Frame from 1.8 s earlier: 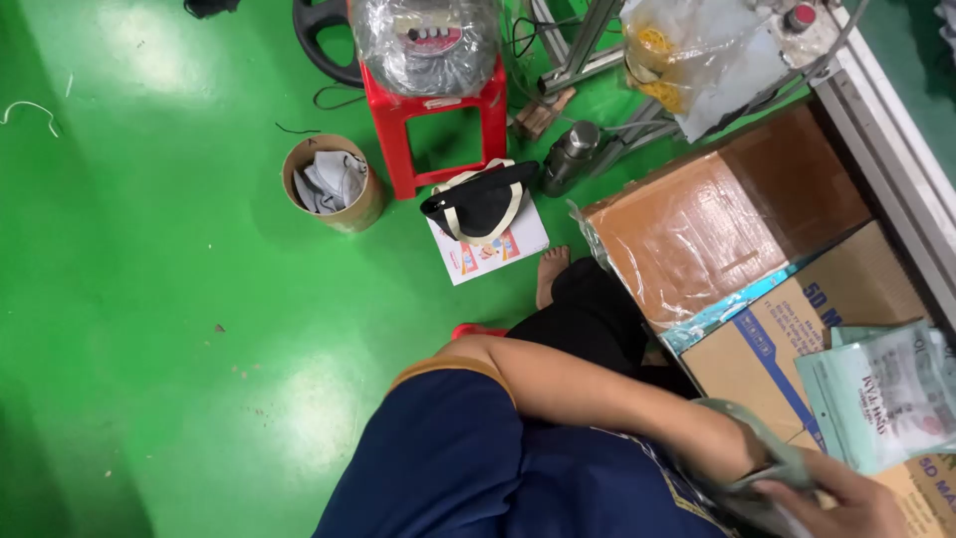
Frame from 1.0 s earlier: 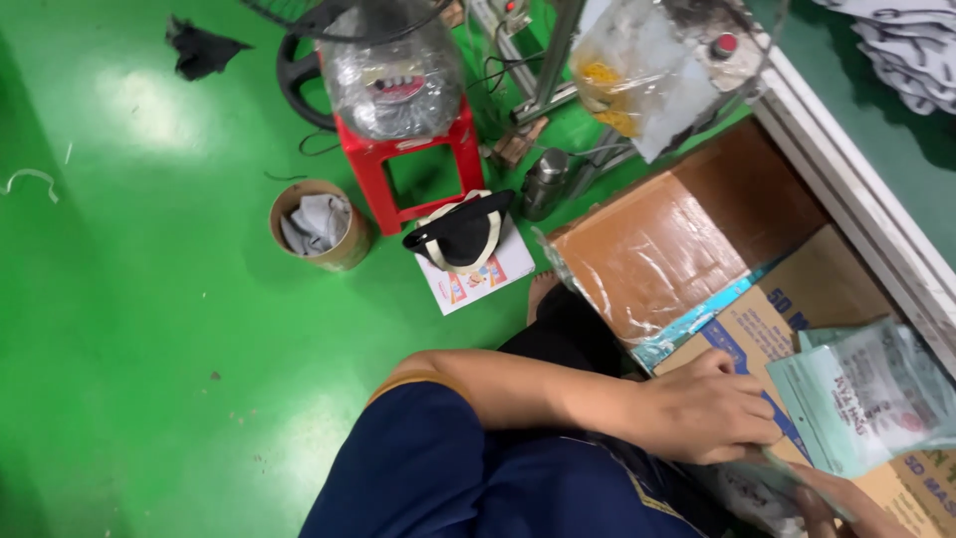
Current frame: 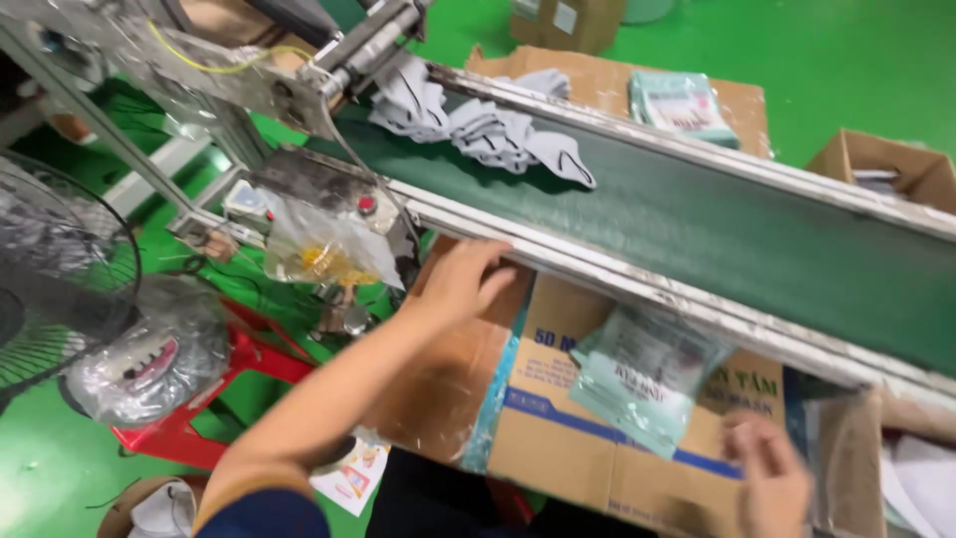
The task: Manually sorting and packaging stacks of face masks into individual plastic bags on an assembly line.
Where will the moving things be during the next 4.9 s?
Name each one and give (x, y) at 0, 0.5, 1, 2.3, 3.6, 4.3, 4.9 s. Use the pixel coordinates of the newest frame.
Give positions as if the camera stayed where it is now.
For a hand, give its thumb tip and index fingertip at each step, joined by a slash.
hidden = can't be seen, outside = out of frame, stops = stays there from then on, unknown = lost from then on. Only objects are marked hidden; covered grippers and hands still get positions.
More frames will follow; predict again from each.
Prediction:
stack of grey face masks: (515, 142) (482, 141) (484, 138) (543, 437) (519, 477) (587, 484) (576, 383)
green printed plastic mask bag: (645, 371) (645, 371) (645, 371) (645, 371) (645, 371) (644, 359) (654, 397)
left hand: (508, 275)/(507, 245) (555, 131)/(563, 115) (482, 170)/(482, 126) (530, 466)/(538, 399) (496, 476)/(500, 467) (571, 472)/(592, 403) (564, 398)/(560, 376)
right hand: (743, 432)/(733, 430) (633, 463)/(632, 459) (624, 463)/(625, 460) (547, 458)/(560, 406) (611, 461)/(614, 445) (620, 385)/(607, 371) (565, 425)/(579, 380)

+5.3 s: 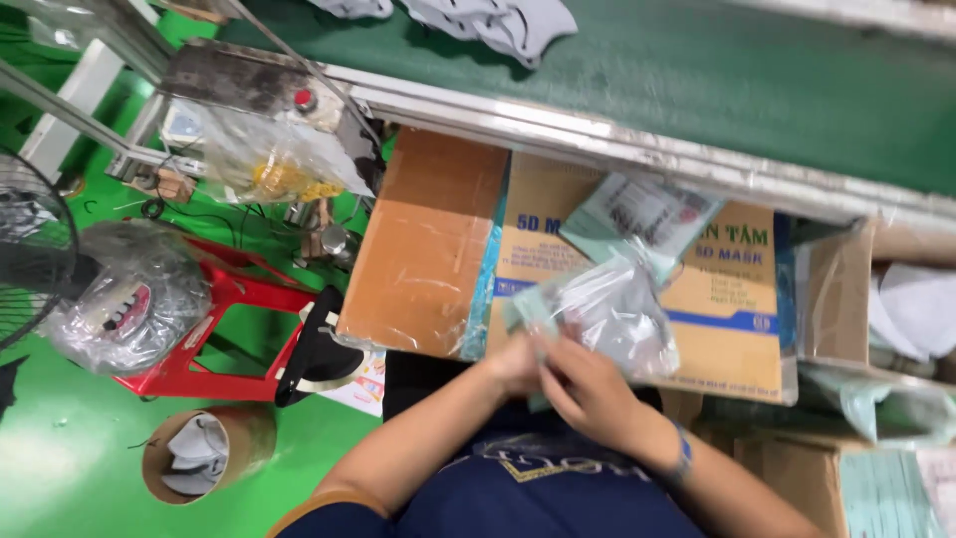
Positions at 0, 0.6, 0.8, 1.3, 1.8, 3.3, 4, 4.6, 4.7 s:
green printed plastic mask bag: (597, 317) (590, 385) (587, 397) (612, 320) hidden hidden hidden hidden hidden
stack of grey face masks: (493, 22) (493, 22) (493, 22) (493, 22) outside outside (558, 275) (572, 271) (561, 274)
left hand: (566, 335)/(587, 327) (574, 364)/(563, 354) (568, 375)/(560, 367) (529, 303)/(528, 285) (509, 89)/(509, 34) (487, 8)/(494, 1) (557, 232)/(533, 202) (555, 300)/(550, 229) (545, 324)/(543, 233)
right hand: (549, 376)/(541, 332) (614, 360)/(606, 349) (628, 369)/(619, 358) (684, 345)/(681, 331) (689, 312)/(681, 316) (662, 305)/(666, 304) (571, 282)/(568, 266) (578, 297)/(598, 233) (575, 314)/(595, 236)

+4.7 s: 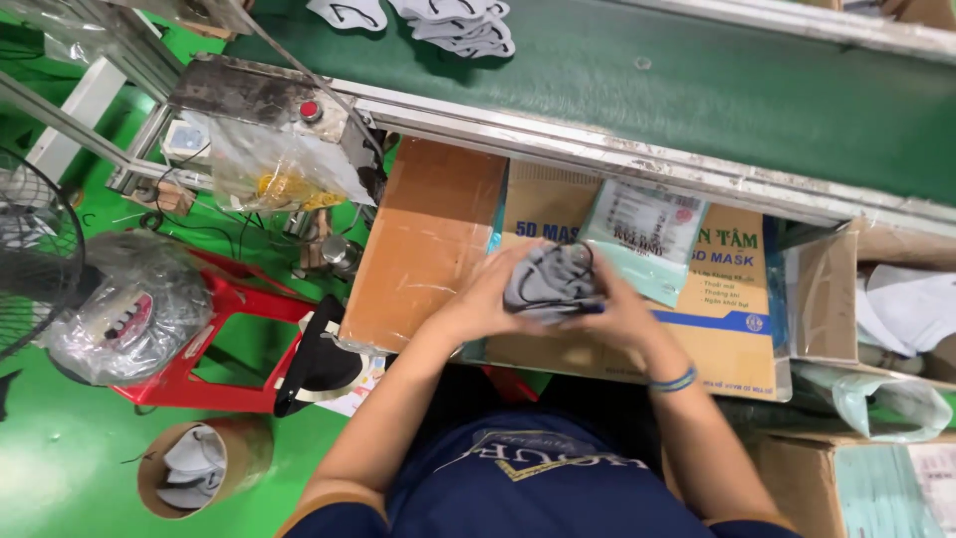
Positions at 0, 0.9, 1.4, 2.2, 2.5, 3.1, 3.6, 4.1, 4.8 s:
stack of grey face masks: (554, 281) (538, 306) (551, 321) (586, 353) (606, 360) (573, 268) hidden hidden hidden
green printed plastic mask bag: (645, 236) (645, 236) (645, 236) (647, 234) (660, 237) (642, 259) (577, 401) (579, 403) (572, 388)
left hand: (540, 330)/(538, 241) (532, 353)/(523, 269) (535, 324)/(534, 285) (548, 334)/(598, 278) (596, 360)/(606, 332) (569, 272)/(577, 253) (599, 402)/(614, 392) (568, 374)/(558, 368) (526, 365)/(524, 361)
right hand: (570, 320)/(588, 243) (548, 334)/(560, 261) (551, 326)/(551, 303) (621, 303)/(622, 291) (634, 274)/(626, 245) (587, 279)/(591, 249) (581, 385)/(577, 324) (603, 370)/(597, 361) (601, 427)/(594, 385)

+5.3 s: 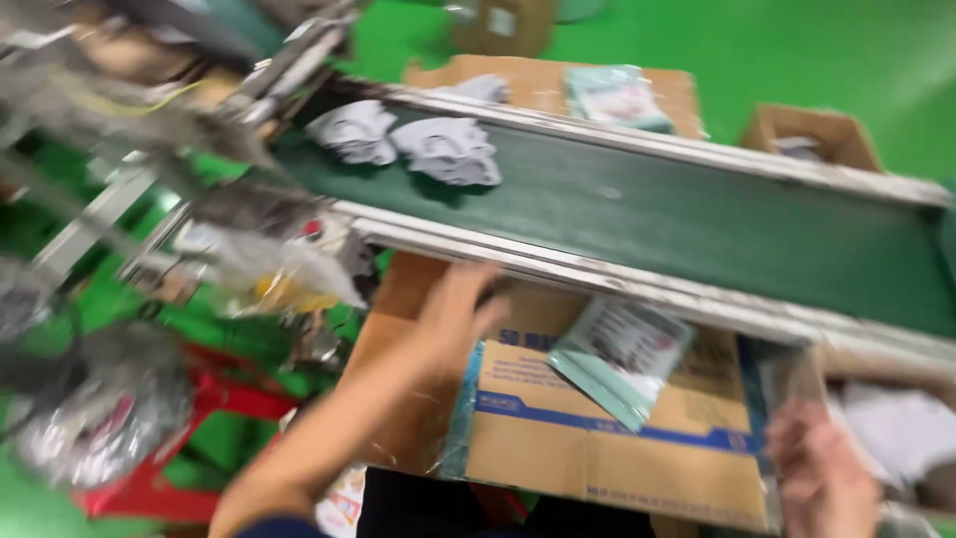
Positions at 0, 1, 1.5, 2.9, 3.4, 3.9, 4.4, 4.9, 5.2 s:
stack of grey face masks: (448, 151) (533, 299) (514, 398) (513, 412) (531, 416) (501, 471) (579, 469) (544, 411) (553, 373)
green printed plastic mask bag: (621, 356) (621, 356) (621, 356) (621, 356) (621, 356) (621, 356) (614, 354) (636, 412) (598, 385)
left hand: (502, 308)/(495, 269) (539, 324)/(538, 320) (511, 440)/(505, 369) (508, 441)/(509, 404) (521, 447)/(516, 385) (486, 462)/(504, 448) (576, 471)/(590, 410) (531, 409)/(536, 393) (539, 383)/(543, 373)
right hand: (824, 435)/(802, 427) (517, 366)/(547, 314) (524, 429)/(534, 384) (542, 473)/(537, 381) (533, 448)/(543, 399) (594, 400)/(594, 376) (609, 379)/(606, 357) (592, 387)/(583, 372) (538, 414)/(546, 364)

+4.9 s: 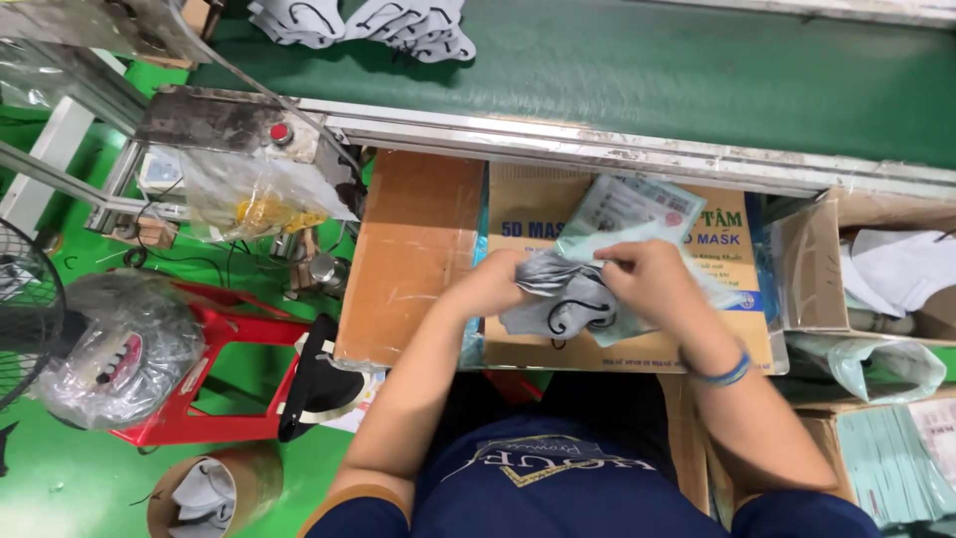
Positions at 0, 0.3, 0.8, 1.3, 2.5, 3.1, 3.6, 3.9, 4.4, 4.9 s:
stack of grey face masks: (560, 294) (568, 256) hidden hidden hidden hidden hidden hidden hidden hidden
green printed plastic mask bag: (665, 287) (633, 260) (594, 381) (586, 378) hidden hidden hidden hidden hidden hidden
stack of grey face masks: (412, 27) (412, 27) (412, 27) (412, 27) (514, 14) (546, 288) (538, 287) (550, 306) (570, 356) (607, 341)
left hand: (544, 294)/(549, 278) (551, 268)/(555, 259) (571, 377)/(582, 365) (559, 352)/(554, 339) (510, 45)/(500, 38) (529, 340)/(529, 246) (525, 320)/(520, 260) (544, 347)/(530, 277) (541, 369)/(556, 326) (592, 347)/(603, 296)
right hand: (609, 269)/(599, 254) (555, 297)/(564, 246) (582, 362)/(570, 336) (603, 346)/(600, 338) (596, 227)/(638, 156) (544, 330)/(569, 264) (544, 339)/(562, 254) (554, 336)/(555, 302) (583, 339)/(584, 321) (633, 263)/(635, 247)

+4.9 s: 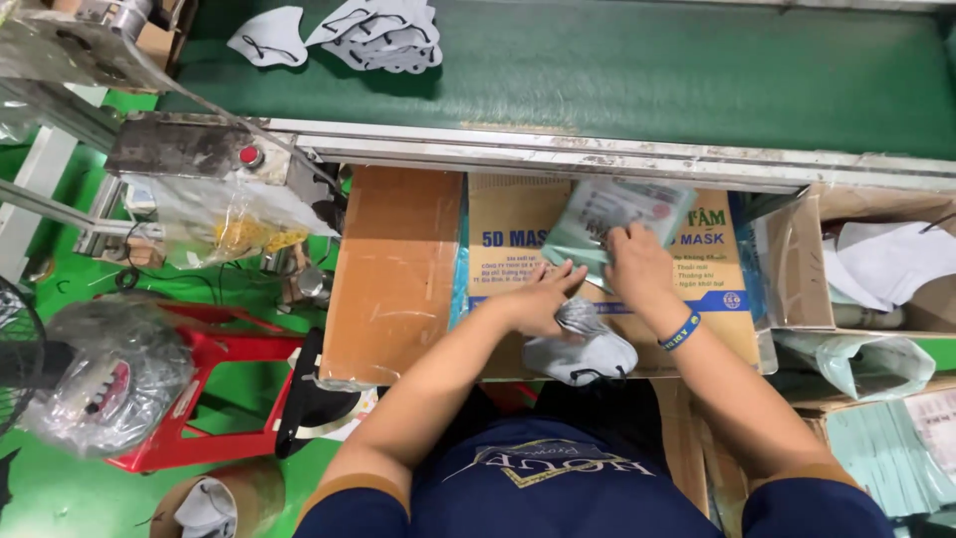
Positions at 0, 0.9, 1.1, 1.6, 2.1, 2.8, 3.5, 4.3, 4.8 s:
stack of grey face masks: (580, 344) (548, 263) hidden hidden hidden hidden hidden hidden hidden
green printed plastic mask bag: (620, 224) (583, 258) (569, 339) (553, 382) (523, 373) hidden hidden hidden hidden
stack of grey face masks: (379, 34) (379, 34) (379, 34) (379, 34) (379, 34) (387, 21) (551, 44) (536, 308) (532, 346)
left hand: (574, 347)/(583, 295) (529, 280)/(540, 262) (554, 382)/(570, 350) (543, 377)/(541, 345) (520, 347)/(513, 345) (424, 93)/(400, 4) (517, 105)/(514, 75) (525, 345)/(521, 286) (526, 358)/(513, 290)
right hand: (611, 261)/(612, 245) (536, 299)/(537, 257) (522, 385)/(496, 343) (595, 342)/(587, 331) (591, 385)/(574, 321) (813, 248)/(798, 234) (542, 232)/(587, 128) (561, 351)/(573, 270) (537, 358)/(533, 296)

